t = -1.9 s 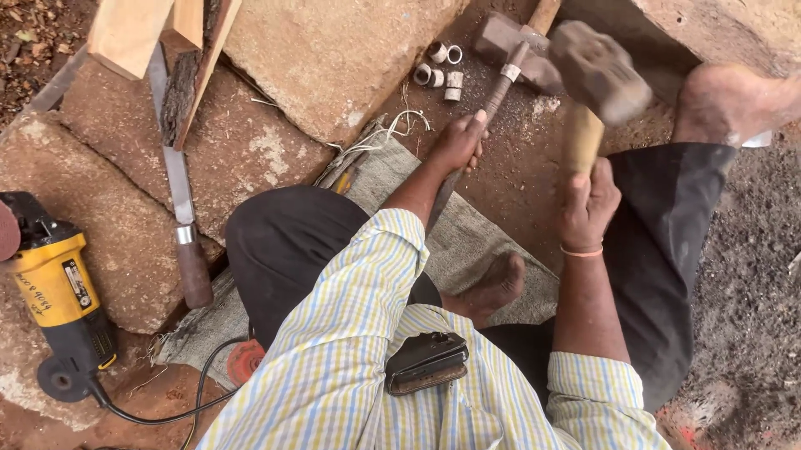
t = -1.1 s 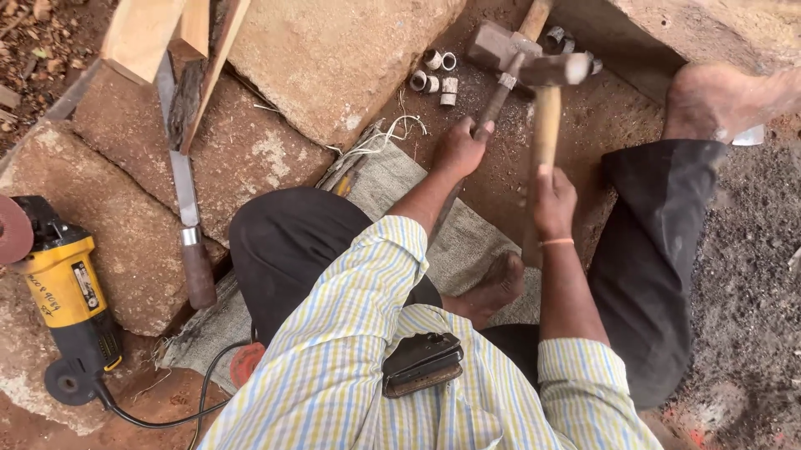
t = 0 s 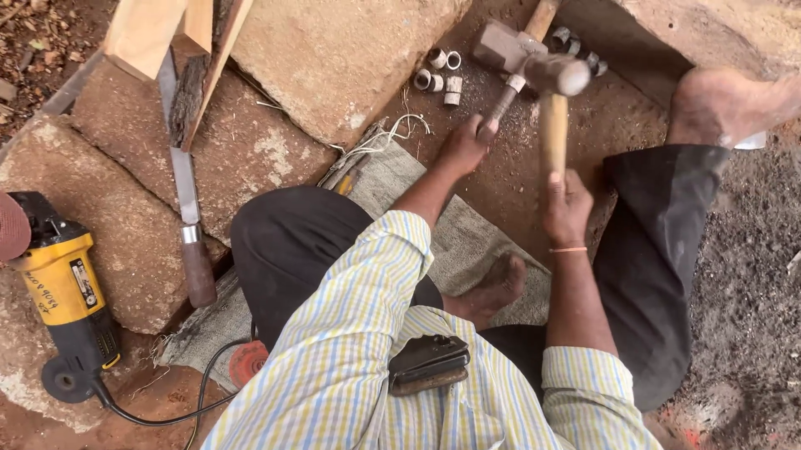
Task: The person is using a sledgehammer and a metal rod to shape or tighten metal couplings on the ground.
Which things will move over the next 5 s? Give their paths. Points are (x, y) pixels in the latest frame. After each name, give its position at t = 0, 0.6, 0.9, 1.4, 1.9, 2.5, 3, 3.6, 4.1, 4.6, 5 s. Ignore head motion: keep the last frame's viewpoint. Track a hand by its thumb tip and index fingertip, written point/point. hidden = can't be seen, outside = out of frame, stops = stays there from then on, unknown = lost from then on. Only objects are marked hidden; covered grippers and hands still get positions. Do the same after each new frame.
small wooden-handled hammer: (553, 122) (623, 136) (542, 128) (608, 161) (608, 161) (608, 161) (608, 161) (608, 161) (608, 161) (608, 161) (613, 156)
dark metal rod: (482, 135) (466, 143) (464, 122) (502, 162) (527, 188) (502, 168) (510, 175) (509, 174) (514, 169) (508, 137) (495, 134)
silver metal coupling: (516, 82) (504, 87) (495, 71) (588, 124) (729, 174) (747, 215) outside (772, 207) (582, 142) (559, 82) (533, 73)
left hand: (495, 126)/(487, 132) (475, 121)/(482, 136) (480, 110)/(475, 121) (528, 176)/(524, 152) (553, 218)/(541, 202) (539, 188)/(514, 168) (542, 199)/(517, 179) (543, 199)/(522, 175) (547, 193)/(523, 175) (531, 122)/(510, 119) (518, 107)/(507, 112)
right hand: (555, 173)/(546, 182) (590, 184)/(575, 177) (523, 172)/(526, 175) (587, 116)/(596, 99) (729, 184)/(728, 146) (675, 227)/(777, 190) outside (777, 220)/outside (581, 146)/(602, 132) (563, 179)/(602, 157) (569, 206)/(594, 182)

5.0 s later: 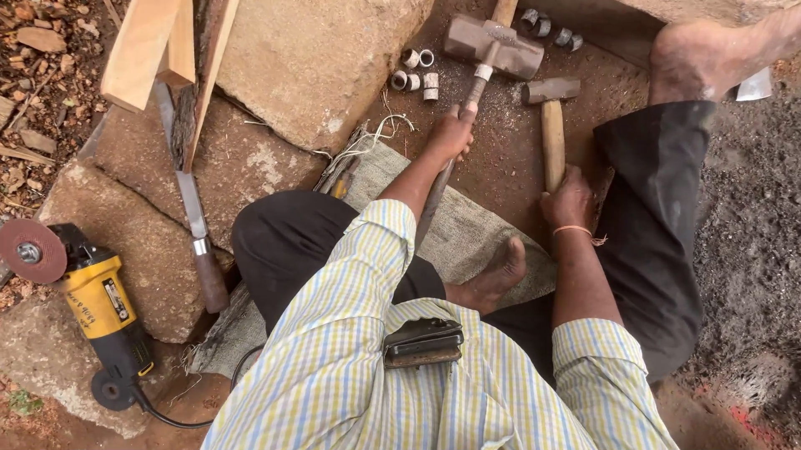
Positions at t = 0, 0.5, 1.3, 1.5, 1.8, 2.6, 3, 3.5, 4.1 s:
small wooden-handled hammer: (553, 140) (637, 91) (514, 104) (556, 88) (506, 97) (573, 98) (565, 87) (568, 81) (573, 94)
silver metal coupling: (483, 72) (489, 65) stops
left hand: (472, 106)/(468, 113) (467, 114)/(463, 115) (483, 116)/(467, 121) (482, 121)/(468, 120) (486, 120)/(470, 122) (479, 112)/(471, 115) (476, 112)/(465, 115) (470, 111)/(471, 118) (475, 127)/(459, 124)
right hand: (543, 196)/(564, 169) (576, 155)/(619, 142) (518, 155)/(536, 146) (529, 147)/(545, 147) (513, 149)/(538, 152) (542, 146)/(551, 143) (552, 145)/(545, 149) (556, 141)/(546, 143) (550, 142)/(553, 139)

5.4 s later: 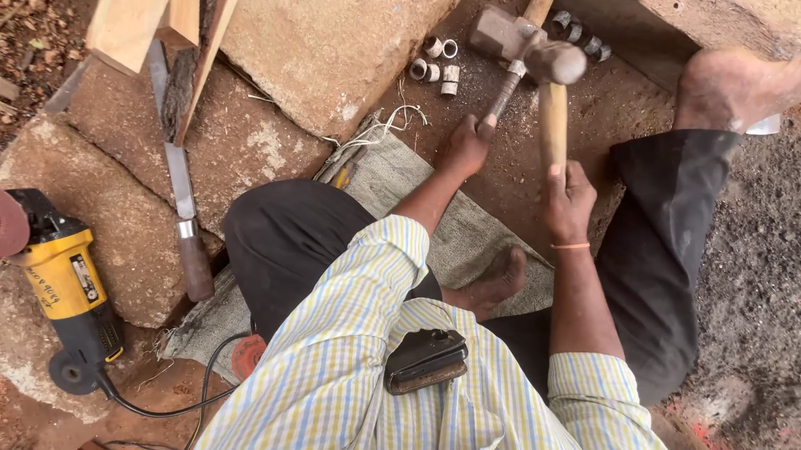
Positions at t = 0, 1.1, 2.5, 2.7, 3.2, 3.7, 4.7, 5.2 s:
small wooden-handled hammer: (553, 116) (612, 132) (564, 154) stops
dark metal rod: (479, 138) (479, 138) (498, 168) (501, 183) (480, 186) (493, 199) (485, 200) (490, 190)
silver metal coupling: (517, 69) (517, 72) (555, 116) (730, 88) (602, 47) stops
silver metal coupling: (449, 89) (449, 89) (449, 89) (449, 89) (449, 89) (449, 89) (481, 80) (517, 139)
left hand: (487, 122)/(481, 131) (495, 121)/(482, 128) (521, 192)/(500, 173) (518, 212)/(507, 182) (502, 202)/(482, 188) (504, 218)/(498, 188) (502, 222)/(493, 202) (503, 209)/(496, 190)
right hand: (549, 165)/(545, 177) (581, 180)/(564, 167) (572, 127)/(576, 108) (755, 99)/(760, 71) (737, 49)/(787, 30) (462, 78)/(490, 58) (471, 125)/(466, 84) (521, 134)/(532, 114)

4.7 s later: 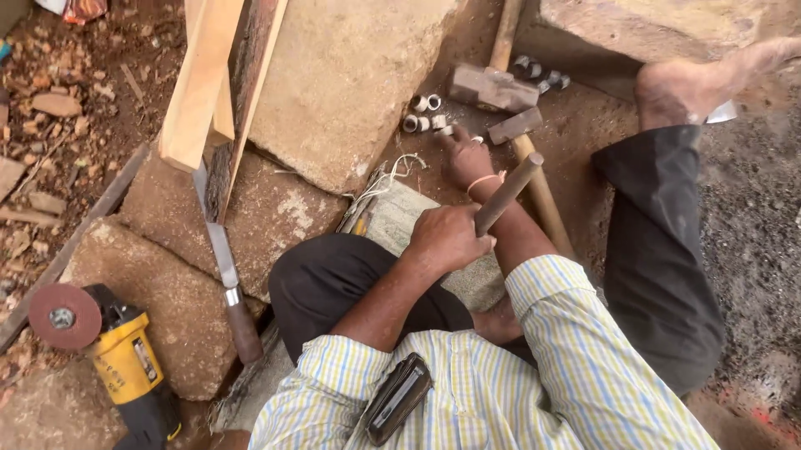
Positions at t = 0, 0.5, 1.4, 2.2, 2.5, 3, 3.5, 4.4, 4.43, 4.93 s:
silver metal coupling: (446, 131) (489, 169) (536, 217) (593, 182) (593, 180) (573, 187) (568, 208) (571, 188) (572, 195) (575, 167)
left hand: (492, 244)/(481, 229) (491, 234)/(481, 219) (496, 226)/(484, 209) (496, 247)/(483, 228) (496, 248)/(481, 228) (494, 250)/(484, 228) (491, 257)/(486, 231) (497, 256)/(491, 233) (497, 256)/(490, 234) (493, 239)/(479, 220)
right hand: (448, 169)/(435, 136) (491, 167)/(497, 149) (538, 215)/(540, 196) (603, 178)/(604, 151) (611, 175)/(609, 147) (563, 187)/(593, 154) (553, 203)/(557, 162) (559, 190)/(576, 158) (561, 195)/(576, 162) (583, 157)/(591, 137)

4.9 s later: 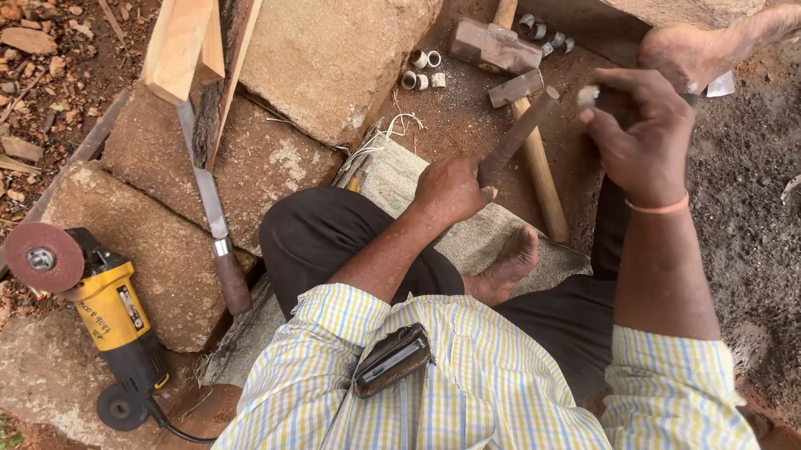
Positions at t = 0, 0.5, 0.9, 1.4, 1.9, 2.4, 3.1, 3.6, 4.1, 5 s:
small wooden-handled hammer: (533, 146) (533, 146) (533, 146) (533, 146) (533, 146) (533, 146) (530, 113) (742, 125) (684, 229) outside
dark metal rod: (474, 179) (467, 184) (474, 180) (472, 183) (488, 193) (493, 214) (503, 201) (493, 232) (505, 240) (510, 235)
silver metal coupling: (588, 98) outside outside (595, 44) (585, 123) (554, 148) (556, 161) (562, 175) (578, 191) (587, 193)
left hand: (496, 196)/(482, 178) (487, 191)/(470, 179) (488, 186)/(473, 177) (490, 194)/(477, 181) (502, 214)/(493, 192) (560, 170)/(568, 115) (557, 183)/(564, 132) (557, 194)/(574, 146) (572, 216)/(577, 126) (580, 220)/(588, 132)

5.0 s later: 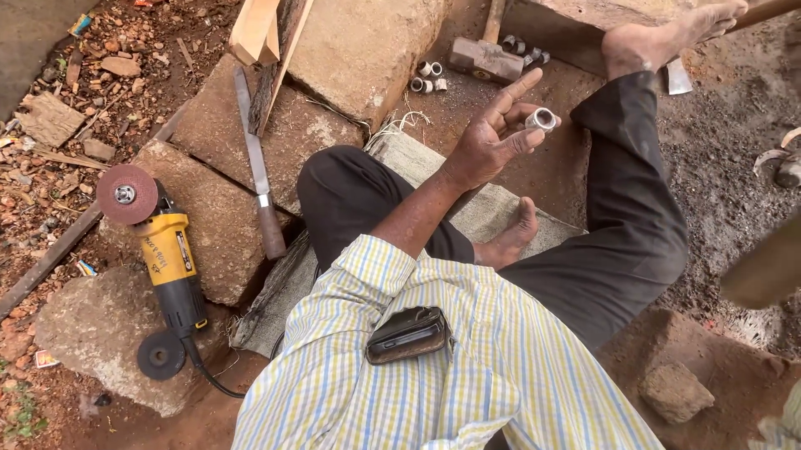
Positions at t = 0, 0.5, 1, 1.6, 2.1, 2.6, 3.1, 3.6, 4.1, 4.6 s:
small wooden-handled hammer: (770, 265) hidden hidden (762, 266) (701, 133) (593, 169) (569, 155) (706, 194) (558, 172) (627, 117)
dark metal rod: (491, 166) (490, 166) (486, 167) (479, 170) (477, 169) (462, 162) (464, 161) (467, 169) (457, 154) (456, 155)
silver metal coupling: (542, 120) (545, 120) (538, 121) (529, 120) (527, 116) (501, 99) (498, 99) (502, 104) (468, 92) (470, 97)
left hand: (540, 138)/(535, 76) (530, 173)/(520, 168) (523, 173)/(506, 173) (517, 173)/(500, 173) (508, 165)/(502, 161) (487, 157)/(485, 146) (491, 153)/(469, 145) (500, 162)/(479, 156) (470, 142)/(461, 141) (467, 145)/(457, 142)
right hand: (703, 207)/(717, 136) (633, 200)/(661, 98) (629, 186)/(655, 88) (624, 177)/(651, 84) (640, 108)/(652, 72) (594, 215)/(617, 126) (573, 193)/(593, 104) (676, 156)/(685, 134) (551, 204)/(573, 143) (638, 108)/(637, 97)

